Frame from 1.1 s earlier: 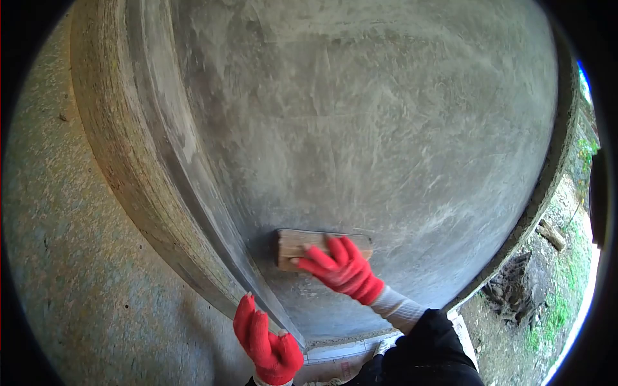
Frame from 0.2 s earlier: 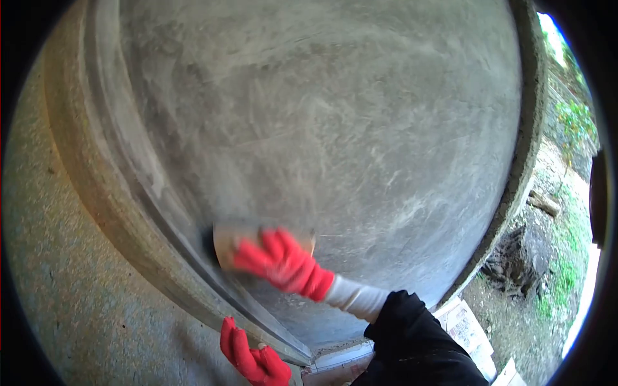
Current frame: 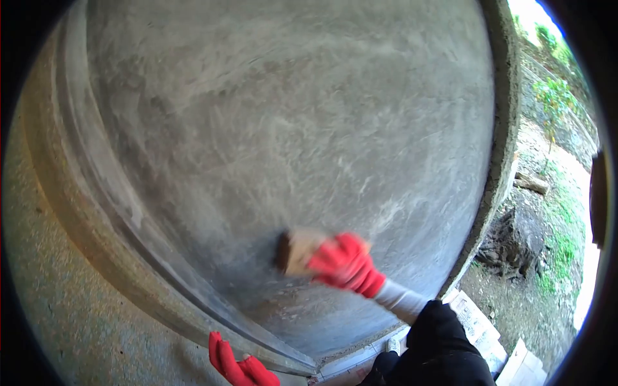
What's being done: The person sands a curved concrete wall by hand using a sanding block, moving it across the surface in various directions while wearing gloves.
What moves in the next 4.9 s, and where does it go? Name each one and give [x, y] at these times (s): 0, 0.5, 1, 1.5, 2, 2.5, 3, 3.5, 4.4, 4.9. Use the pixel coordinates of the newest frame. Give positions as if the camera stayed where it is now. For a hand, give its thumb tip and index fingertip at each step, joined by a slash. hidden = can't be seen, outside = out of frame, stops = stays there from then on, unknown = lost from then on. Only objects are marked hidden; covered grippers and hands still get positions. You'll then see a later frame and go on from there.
wooden sanding block: [321, 253] [401, 212] [450, 184] [474, 191] [484, 151] [488, 124] [489, 118] [489, 121] [474, 196] [479, 168]
right hand: [319, 271]/[304, 251] [389, 234]/[413, 206] [441, 206]/[462, 179] [457, 204]/[483, 187] [472, 167]/[494, 148] [478, 139]/[498, 120] [480, 132]/[498, 113] [479, 136]/[498, 114] [459, 210]/[484, 191] [464, 185]/[488, 163]

